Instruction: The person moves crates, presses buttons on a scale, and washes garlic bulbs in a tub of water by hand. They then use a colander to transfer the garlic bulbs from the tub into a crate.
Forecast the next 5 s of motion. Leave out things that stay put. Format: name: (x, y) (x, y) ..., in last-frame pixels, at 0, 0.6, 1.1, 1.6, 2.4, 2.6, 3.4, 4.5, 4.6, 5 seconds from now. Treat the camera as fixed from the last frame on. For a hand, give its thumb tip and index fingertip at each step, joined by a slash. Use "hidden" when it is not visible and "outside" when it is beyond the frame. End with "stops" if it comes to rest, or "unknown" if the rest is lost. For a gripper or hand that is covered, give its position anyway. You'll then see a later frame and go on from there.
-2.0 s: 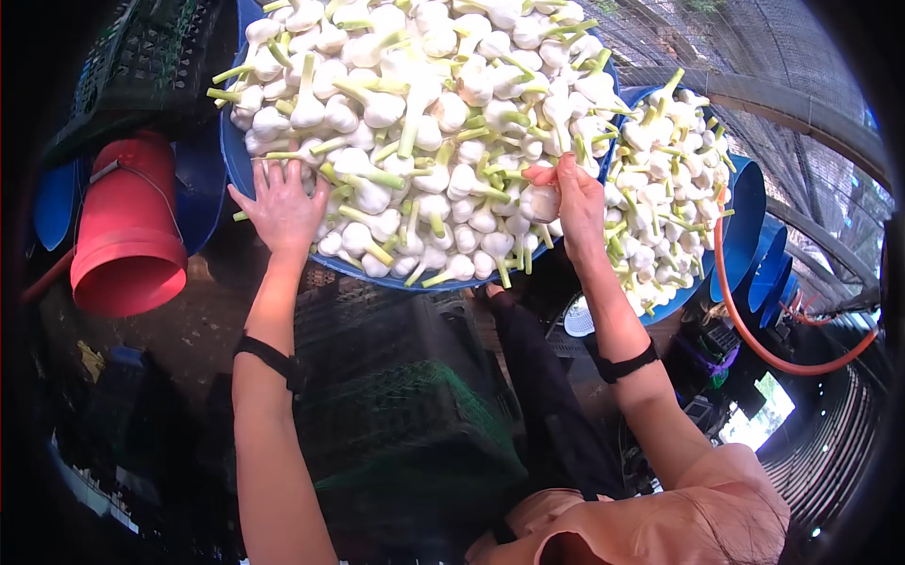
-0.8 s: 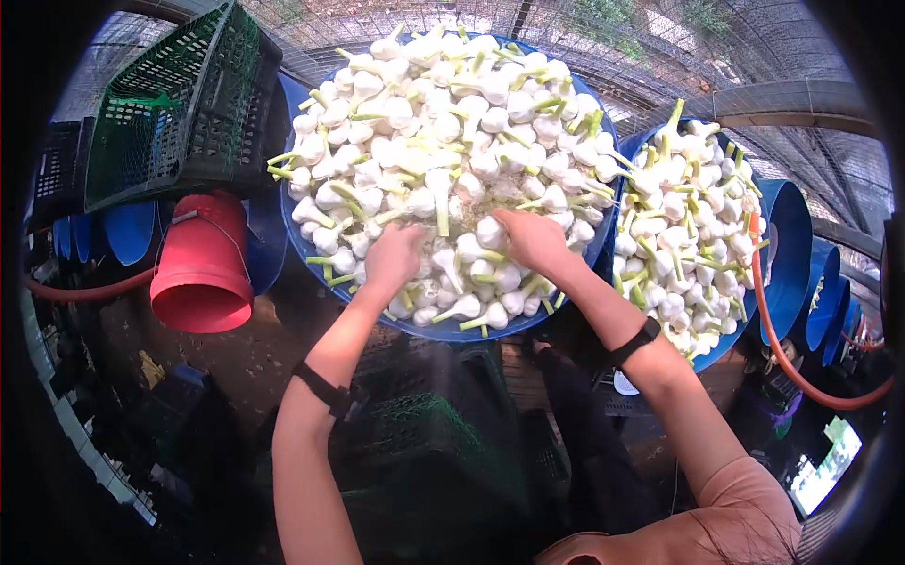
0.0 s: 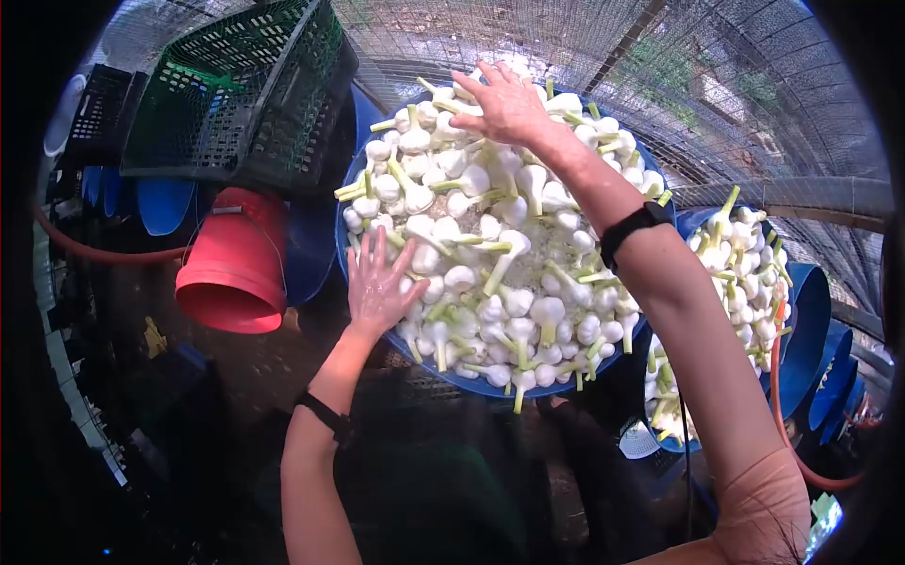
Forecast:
left hand: (425, 281)/(414, 246) (417, 282)/(403, 263) (415, 279)/(401, 261) (420, 285)/(406, 260) (419, 282)/(402, 254) (421, 283)/(403, 256) (418, 280)/(400, 257) (411, 279)/(396, 259) (411, 279)/(396, 259) (413, 280)/(400, 253)
right hand: (455, 121)/(454, 78) (487, 190)/(493, 188) (483, 246)/(473, 235) (490, 310)/(493, 289) (541, 340)/(549, 271) (544, 304)/(547, 275) (566, 218)/(560, 220) (480, 335)/(484, 331) (479, 342)/(493, 341) (545, 298)/(556, 280)

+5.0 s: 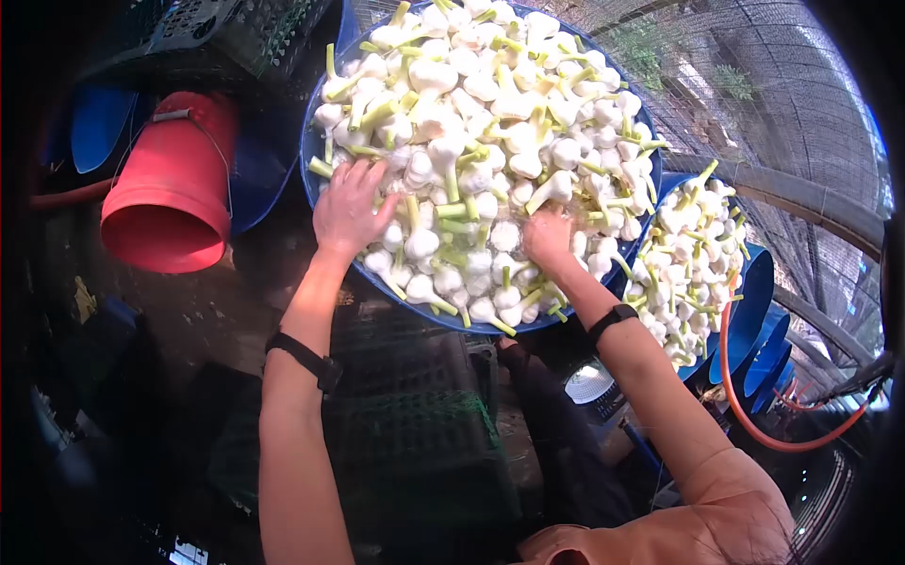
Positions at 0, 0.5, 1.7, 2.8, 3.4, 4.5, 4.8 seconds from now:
green plastic crate with netting: (396, 431) (396, 431) (396, 431) (612, 533) (639, 483) (597, 495) (610, 507)
white plastic colander: (588, 381) (588, 381) (588, 381) (588, 381) hidden (611, 413) (617, 424)
left hand: (394, 196)/(382, 164) (450, 148)/(417, 99) (364, 255)/(340, 203) unknown
right hand: (523, 231)/(535, 214) (554, 235)/(587, 170) (588, 224)/(597, 187) (659, 515)/(668, 486) (618, 547)/(618, 546) (572, 552)/(570, 551) (578, 563)/(576, 562)

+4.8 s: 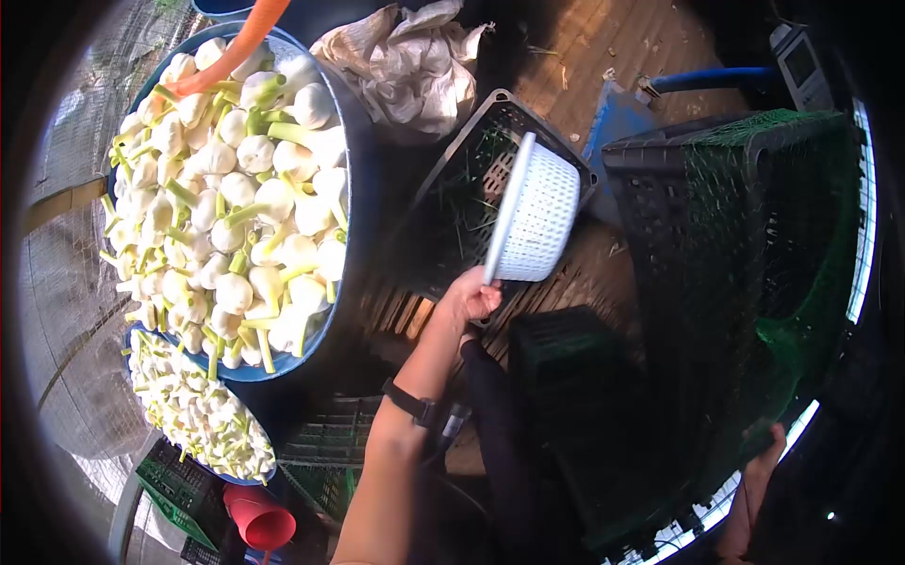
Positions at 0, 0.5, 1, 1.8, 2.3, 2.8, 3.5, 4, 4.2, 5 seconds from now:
green plastic crate with netting: (735, 297) (702, 266) (505, 226) stops
white plastic colander: (533, 210) (507, 354) (359, 470) (129, 442) (161, 401) (170, 393) (182, 369) (163, 424) stops
garlic bulb with brownish skin: hidden hidden hidden hidden hidden (207, 413) (198, 438) (193, 456) (194, 457) (200, 466)
left hand: (499, 270)/(498, 275) (451, 380)/(456, 364) (328, 489)/(326, 476) (233, 477)/(218, 478) (223, 416)/(236, 413) (209, 441)/(226, 416) (205, 415)/(189, 409) (193, 469)/(191, 460) (195, 468)/(192, 460) (198, 475)/(194, 475)
right hand: (773, 425)/(769, 426) (746, 393)/(745, 392) (556, 337)/(539, 338) (137, 461)/(97, 436) (178, 391)/(144, 388) (189, 390)/(157, 372) (198, 386)/(194, 347) (189, 465)/(188, 451) (178, 454)/(187, 448) (187, 458)/(196, 457)

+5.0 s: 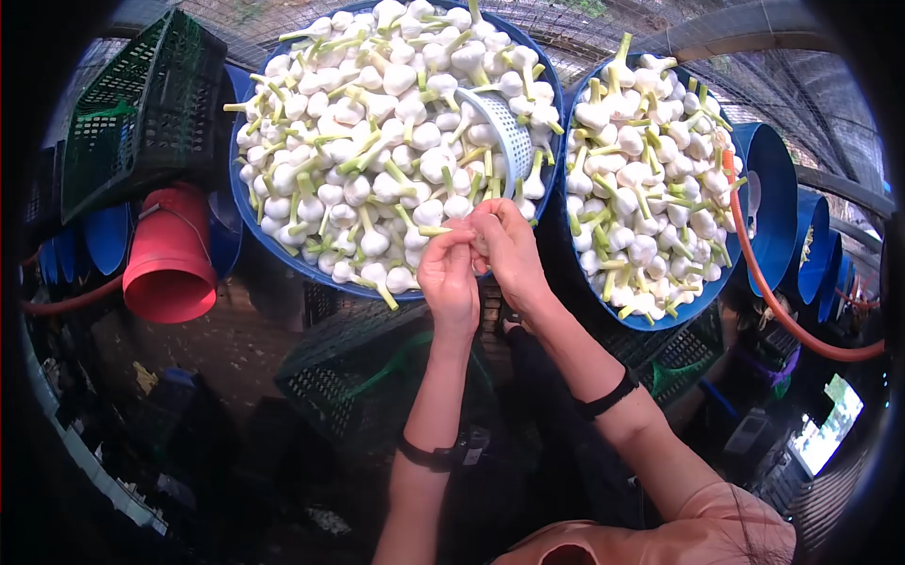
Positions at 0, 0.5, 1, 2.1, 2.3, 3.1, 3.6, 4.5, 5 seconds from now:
white plastic colander: (498, 140) (498, 140) (498, 140) (498, 140) (478, 123) (470, 142) (476, 158) (606, 243) (722, 410)
garlic bulb with brownish skin: (475, 237) (477, 243) (458, 249) (418, 183) (418, 183) hidden hidden hidden hidden
batch of garlic bulbs: hidden hidden hidden hidden hidden (444, 145) (456, 144) (516, 199) (698, 395)
left hand: (465, 240)/(470, 235) (461, 246)/(446, 257) (440, 249)/(430, 257) (417, 211)/(389, 194) (387, 215)/(342, 215) (395, 157)/(384, 158) (422, 151)/(382, 141) (638, 311)/(622, 259) (719, 421)/(723, 387)
right hand: (484, 209)/(469, 218) (492, 209)/(471, 222) (478, 226)/(455, 227) (449, 172)/(466, 156) (477, 157)/(506, 138) (498, 167)/(496, 145) (514, 194)/(515, 157) (612, 310)/(616, 277) (708, 453)/(722, 438)

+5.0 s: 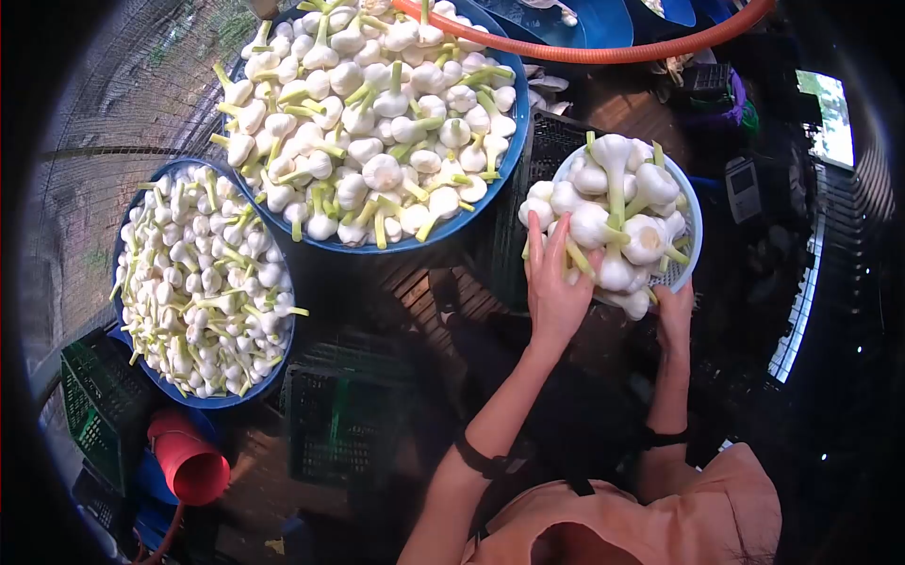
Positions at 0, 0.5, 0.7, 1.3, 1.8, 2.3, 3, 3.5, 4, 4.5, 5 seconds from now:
white plastic colander: (626, 223) (657, 210) (679, 194) (475, 113) (506, 125) (492, 127) (429, 140) (475, 145) (462, 127) (454, 126) (445, 125)
batch of garlic bulbs: (608, 219) (563, 213) (553, 210) stops
left hand: (599, 256)/(560, 214) (529, 290)/(513, 279) (520, 290)/(514, 282) (357, 267)/(344, 268) (345, 231)/(343, 228) (358, 251)/(353, 246) (385, 257)/(376, 250) (305, 302)/(281, 282) (391, 201)/(386, 201) (398, 206)/(399, 205) (398, 205)/(397, 203)
right hand: (653, 285)/(666, 249) (672, 258)/(700, 238) (692, 249)/(717, 236) (523, 155)/(520, 143) (523, 174)/(530, 165) (513, 175)/(519, 163) (485, 166)/(492, 160) (472, 165)/(486, 163) (552, 207)/(568, 201) (537, 211)/(550, 187) (527, 260)/(533, 229)

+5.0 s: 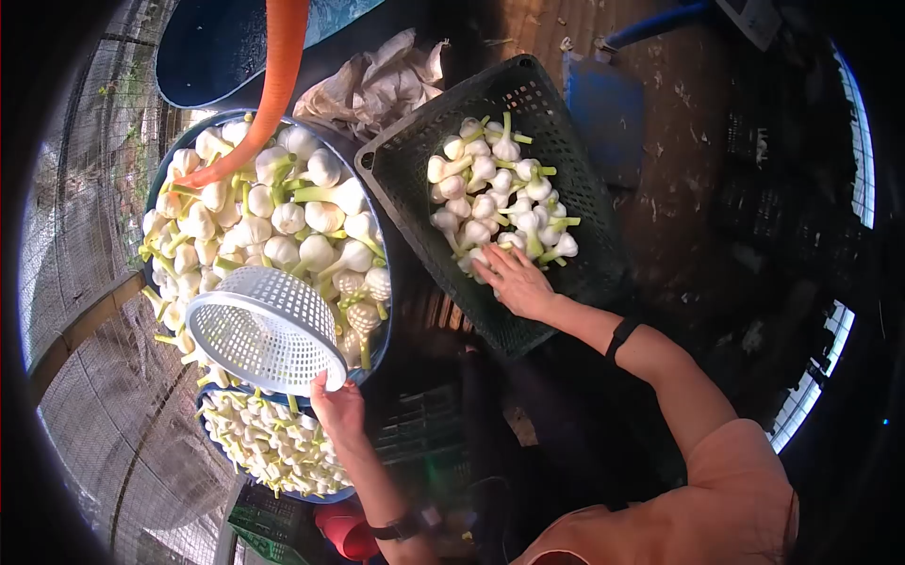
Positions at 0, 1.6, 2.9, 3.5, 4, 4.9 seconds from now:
white plastic colander: (266, 329) (270, 331) (252, 292) (290, 244) (284, 243) (280, 265)
small batch of garlic bulbs: hidden hidden hidden (292, 277) (266, 265) (264, 270)
left hand: (319, 372)/(319, 366) (320, 382)/(315, 370) (292, 333)/(298, 337) (271, 288)/(295, 270) (252, 280)/(258, 274) (270, 252)/(238, 237)
right hand: (499, 293)/(481, 260) (612, 116)/(609, 106) (321, 291)/(259, 263) (340, 269)/(318, 213) (333, 267)/(326, 209) (334, 289)/(333, 231)

